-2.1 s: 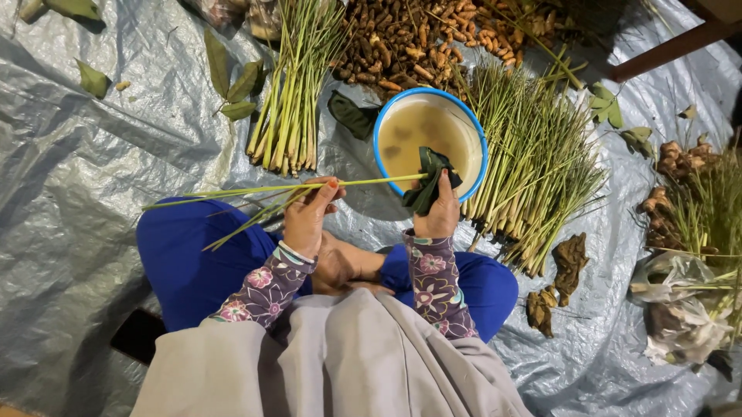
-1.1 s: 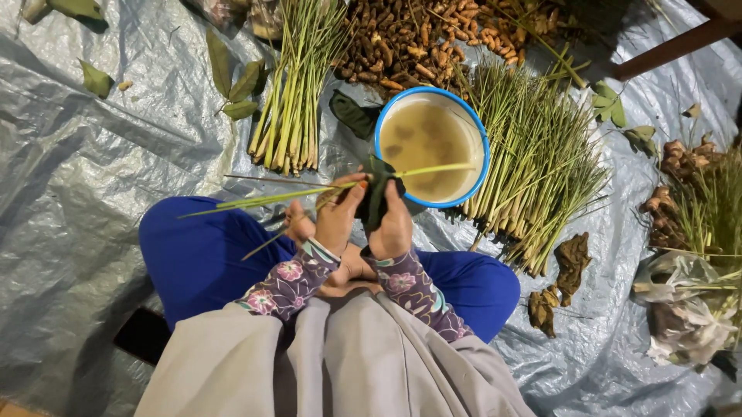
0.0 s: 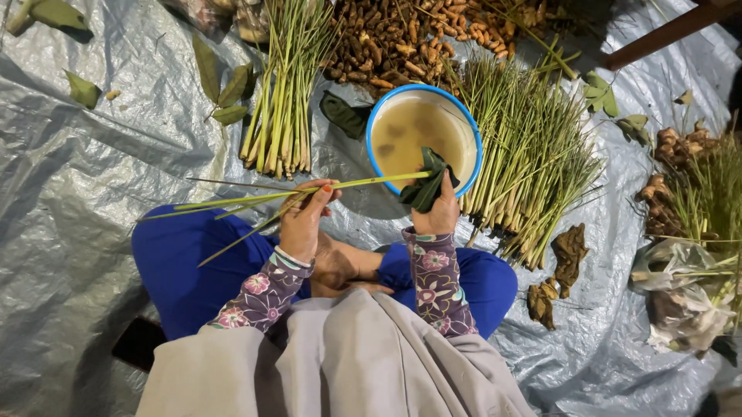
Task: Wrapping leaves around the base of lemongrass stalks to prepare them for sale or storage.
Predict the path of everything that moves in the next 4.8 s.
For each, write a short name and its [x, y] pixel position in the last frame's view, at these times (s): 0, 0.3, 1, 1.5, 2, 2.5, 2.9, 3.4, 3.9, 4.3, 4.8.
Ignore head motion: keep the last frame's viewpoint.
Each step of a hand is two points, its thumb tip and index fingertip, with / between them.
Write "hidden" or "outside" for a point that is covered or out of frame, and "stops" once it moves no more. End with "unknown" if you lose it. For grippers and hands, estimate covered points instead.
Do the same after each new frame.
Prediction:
lemongrass stalk: [311, 190] [313, 189] [333, 192] [311, 190] [296, 172] [278, 151] [277, 122] [295, 113] [327, 127] [364, 127] [398, 175]
dark green cloth: [429, 181] [431, 183] [380, 190] [432, 180] [420, 190] [397, 204] [381, 220] [378, 222] [377, 229] [400, 200] [379, 201]
left hand: [329, 187]/[331, 182] [327, 186]/[327, 181] [332, 194]/[347, 183] [331, 188]/[331, 181] [309, 171]/[308, 165] [337, 171]/[337, 160] [332, 160]/[338, 154] [333, 157]/[340, 155] [344, 159]/[352, 159] [358, 185]/[363, 187] [374, 216]/[369, 228]
right hand: [447, 168]/[435, 164] [454, 170]/[439, 164] [389, 180]/[385, 175] [452, 171]/[440, 164] [436, 178]/[422, 176] [406, 191]/[395, 190] [389, 204]/[383, 205] [374, 218]/[378, 220] [372, 237]/[378, 241] [421, 188]/[401, 183] [385, 187]/[382, 190]

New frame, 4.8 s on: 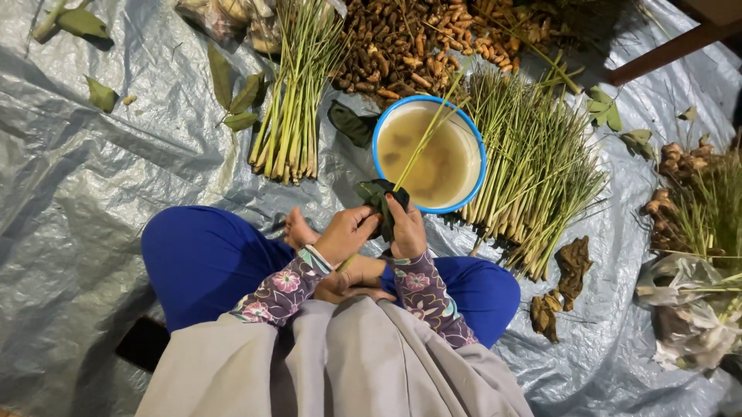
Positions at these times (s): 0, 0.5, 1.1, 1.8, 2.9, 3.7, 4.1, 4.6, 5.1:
lemongrass stalk: [401, 180] [408, 196] [408, 204] [403, 209] [381, 208] [388, 202] [390, 207] [391, 211] [390, 217]
dark green cloth: [381, 204] [409, 191] [431, 180] [441, 180] [502, 173] [417, 189] [432, 187] [464, 181] [493, 175]
left hand: [376, 219]/[371, 231] [375, 230]/[382, 234] [374, 243]/[374, 250] [363, 245]/[363, 251] [345, 250]/[348, 250] [355, 233]/[354, 230] [355, 237]/[356, 234] [347, 243]/[348, 239] [345, 247]/[349, 244]
right hand: [388, 190]/[385, 194] [418, 175]/[414, 178] [441, 172]/[436, 174] [452, 168]/[451, 173] [531, 165]/[512, 164] [432, 178]/[426, 175] [440, 173]/[439, 171] [477, 170]/[474, 172] [512, 168]/[507, 177]

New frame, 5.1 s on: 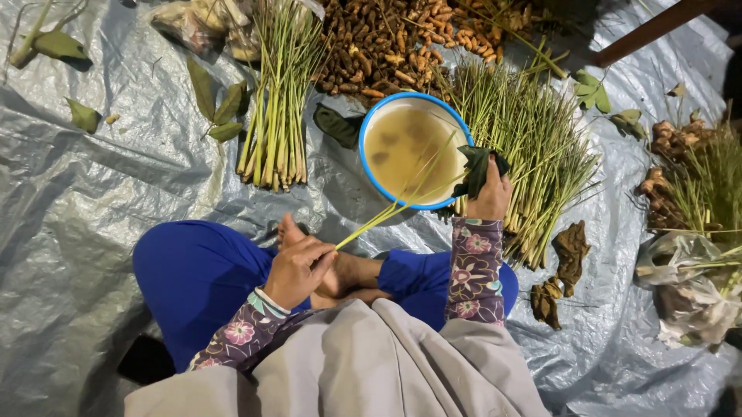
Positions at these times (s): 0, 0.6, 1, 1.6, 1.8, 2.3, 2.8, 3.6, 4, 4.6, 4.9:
lemongrass stalk: [377, 219] [369, 209] [377, 171] [396, 198] [395, 201] [396, 209] [398, 216] [394, 222] [334, 195] [243, 61] [255, 53]
dark green cloth: [479, 169] [507, 174] [387, 213] [398, 195] [402, 190] [421, 182] [445, 171] [484, 160] [526, 180] [453, 238] [449, 235]
left hand: [334, 252]/[337, 249] [328, 247]/[330, 243] [350, 224]/[353, 227] [361, 237]/[367, 246] [362, 237]/[367, 248] [364, 244]/[364, 256] [358, 255]/[356, 265] [342, 264]/[342, 272] [310, 233]/[314, 236] [241, 122]/[241, 115] [246, 113]/[246, 105]
right hand: [498, 161]/[493, 170] [535, 163]/[518, 165] [402, 181]/[390, 187] [405, 181]/[401, 182] [410, 177]/[405, 179] [429, 171]/[422, 169] [452, 160]/[445, 160] [505, 147]/[490, 145] [556, 167]/[540, 165] [472, 205]/[455, 210] [464, 210]/[449, 214]

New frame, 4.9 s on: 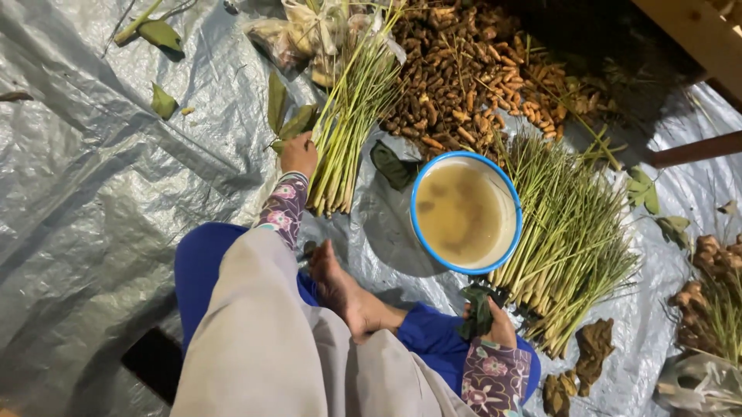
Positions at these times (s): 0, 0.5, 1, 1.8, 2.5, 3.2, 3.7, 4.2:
dark green cloth: [477, 310] [476, 306] [477, 300] [557, 302] [511, 271] [548, 317] [544, 335] [512, 324]
lemongrass stalk: hidden hidden hidden hidden hidden [572, 282] [584, 305] [529, 306]
left hand: [311, 144]/[313, 136] [314, 149]/[310, 140] [324, 167]/[315, 151] [385, 287]/[386, 280] [390, 293]/[388, 288] [392, 296]/[392, 288] [439, 318]/[444, 311] [446, 322]/[452, 310]
right hand: [498, 290]/[481, 288] [489, 294]/[470, 291] [483, 284]/[471, 282] [579, 301]/[570, 301] [502, 277]/[508, 278] [547, 309]/[542, 313] [559, 327]/[553, 324] [513, 314]/[515, 317]

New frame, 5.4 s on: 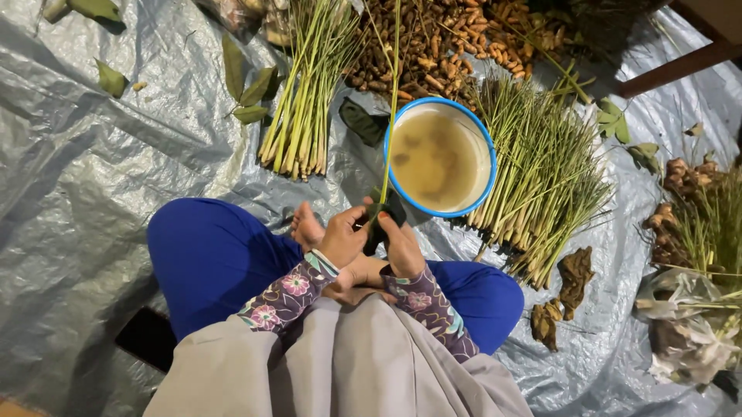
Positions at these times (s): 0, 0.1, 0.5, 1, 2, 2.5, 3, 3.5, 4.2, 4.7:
dark green cloth: [383, 220] [382, 221] [386, 220] [401, 209] [413, 196] [397, 203] [406, 199] [420, 190] [405, 198] [410, 199]
lemongrass stalk: [392, 125] [396, 134] [410, 154] [423, 167] [428, 175] [411, 176] [420, 178] [420, 193] [400, 199] [406, 200]
left hand: [377, 221]/[379, 217] [376, 223]/[376, 221] [382, 231]/[381, 229] [385, 244]/[385, 239] [382, 252]/[386, 239] [386, 226]/[389, 225] [381, 235]/[387, 230] [370, 249]/[379, 241] [383, 225]/[390, 223] [384, 229]/[387, 227]
right hand: [366, 204]/[367, 209] [371, 209]/[370, 208] [383, 205]/[382, 210] [401, 195]/[398, 199] [416, 182]/[415, 186] [390, 199]/[388, 199] [406, 194]/[403, 195] [422, 182]/[421, 185] [405, 195]/[405, 193] [410, 194]/[409, 195]

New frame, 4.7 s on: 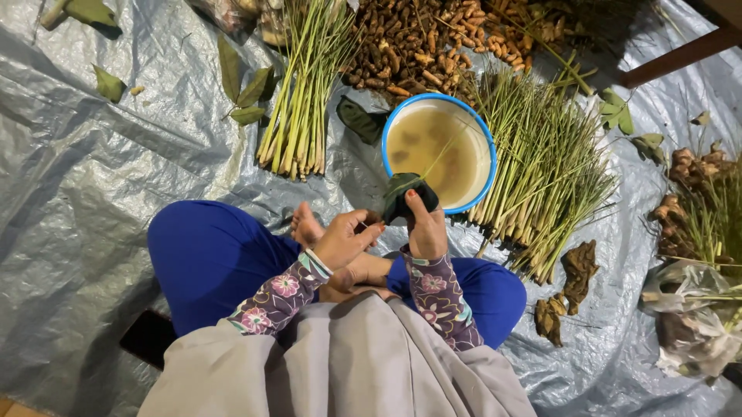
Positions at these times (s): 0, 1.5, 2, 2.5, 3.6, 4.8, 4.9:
dark green cloth: [407, 196] [438, 184] [449, 179] [464, 173] [491, 163] [502, 160] [505, 159]
lemongrass stalk: [403, 197] [417, 201] [423, 200] [430, 199] stops
left hand: [382, 226]/[385, 224] [373, 241]/[379, 234] [366, 246]/[372, 242] [363, 252]/[368, 248] [350, 256]/[356, 251] [344, 258]/[352, 252] [344, 258]/[351, 252]
right hand: [408, 190]/[406, 192] [440, 173]/[441, 175] [453, 170]/[454, 172] [469, 166]/[470, 168] [499, 151]/[497, 157] [512, 147]/[509, 155] [516, 146]/[512, 154]

